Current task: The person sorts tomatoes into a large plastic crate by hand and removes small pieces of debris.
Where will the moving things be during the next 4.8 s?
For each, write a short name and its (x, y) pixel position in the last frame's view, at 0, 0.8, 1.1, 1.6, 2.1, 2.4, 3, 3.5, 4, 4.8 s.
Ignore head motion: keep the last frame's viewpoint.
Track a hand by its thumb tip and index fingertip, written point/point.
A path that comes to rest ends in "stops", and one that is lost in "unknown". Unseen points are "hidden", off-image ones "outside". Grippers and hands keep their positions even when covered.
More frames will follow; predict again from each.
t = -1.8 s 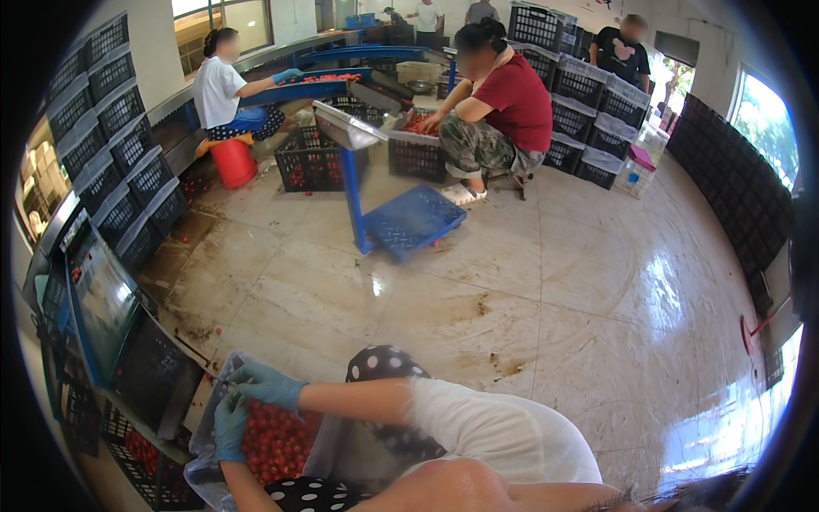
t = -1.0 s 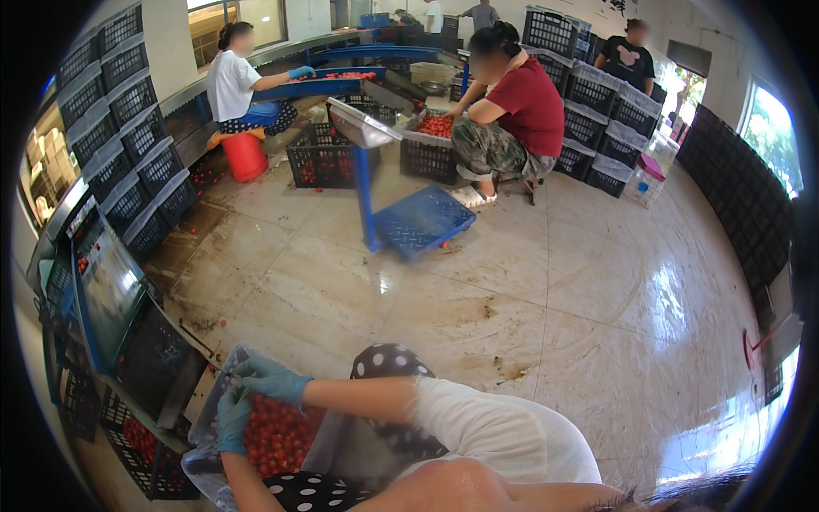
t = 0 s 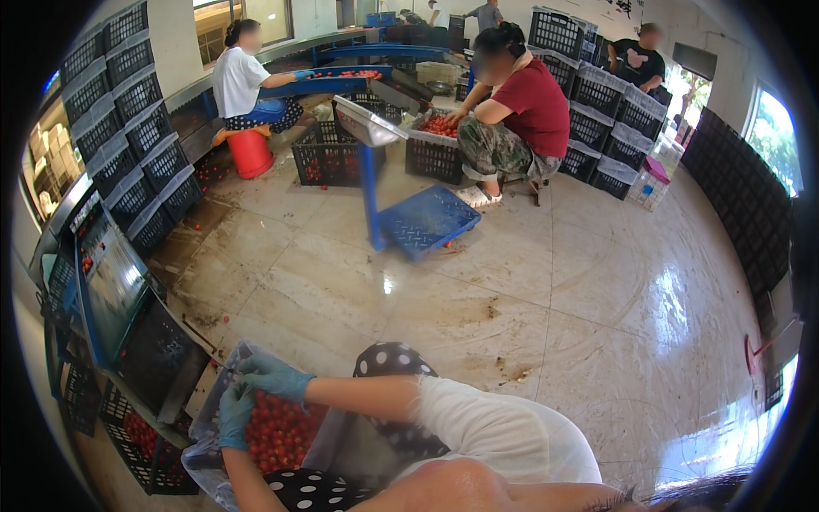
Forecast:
left hand: (253, 386)/(254, 379) (252, 386)/(253, 379) (253, 388)/(253, 381) (260, 388)/(257, 383) (265, 389)/(264, 382) (267, 389)/(265, 386) stops

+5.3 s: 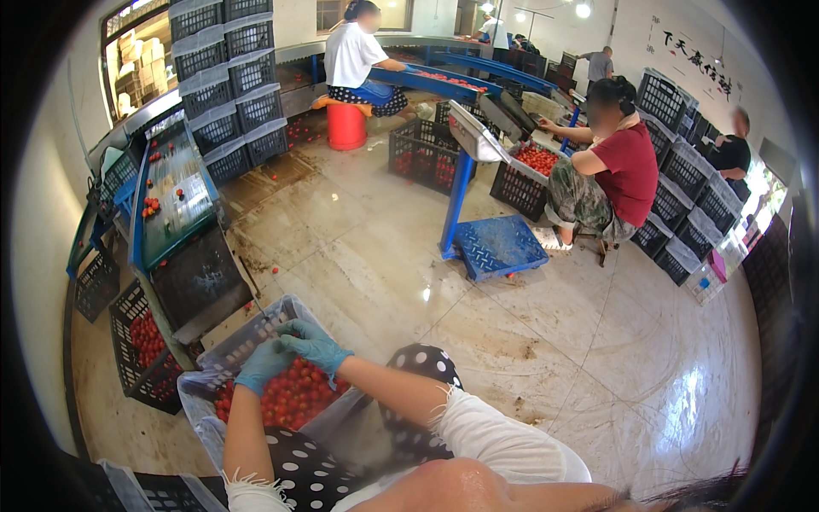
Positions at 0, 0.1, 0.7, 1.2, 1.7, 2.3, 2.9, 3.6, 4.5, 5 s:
left hand: (296, 354)/(296, 347) (296, 354)/(296, 347) (295, 349)/(296, 341) (216, 376)/(207, 359) (176, 391)/(154, 372) (167, 412)/(148, 393) (171, 411)/(153, 393) (169, 406)/(155, 392) (181, 392)/(168, 378) (174, 398)/(164, 387)
right hand: (282, 338)/(276, 331) (282, 339)/(277, 331) (283, 336)/(278, 327) (285, 319)/(281, 316) (296, 360)/(301, 353) (297, 436)/(277, 434) (269, 455)/(249, 442) (308, 384)/(293, 372) (279, 389)/(273, 388) (265, 394)/(259, 387)

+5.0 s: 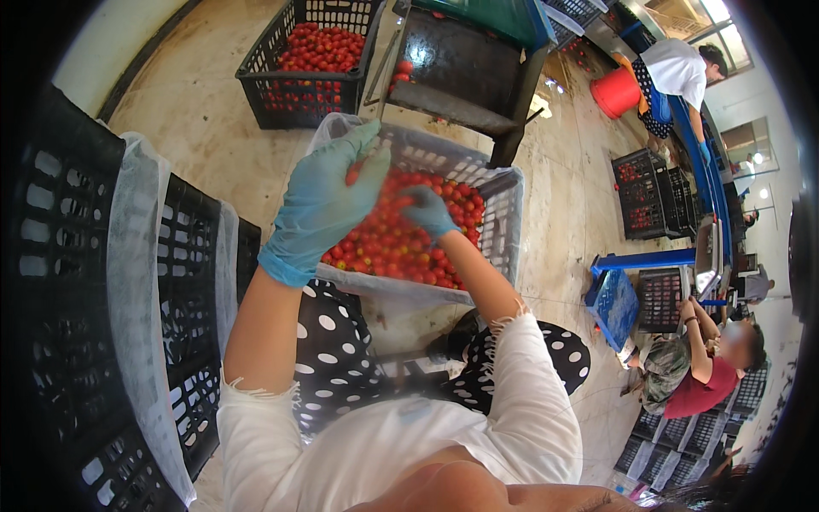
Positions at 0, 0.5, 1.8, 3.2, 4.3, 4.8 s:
left hand: (382, 157)/(376, 129) (361, 126)/(352, 93) (396, 154)/(399, 131) (429, 172)/(425, 149) (420, 174)/(419, 156) (428, 187)/(426, 173)
right hand: (403, 211)/(403, 199) (474, 166)/(515, 137) (522, 273)/(517, 251) (459, 210)/(461, 200) (581, 219)/(638, 188) (462, 253)/(465, 220)

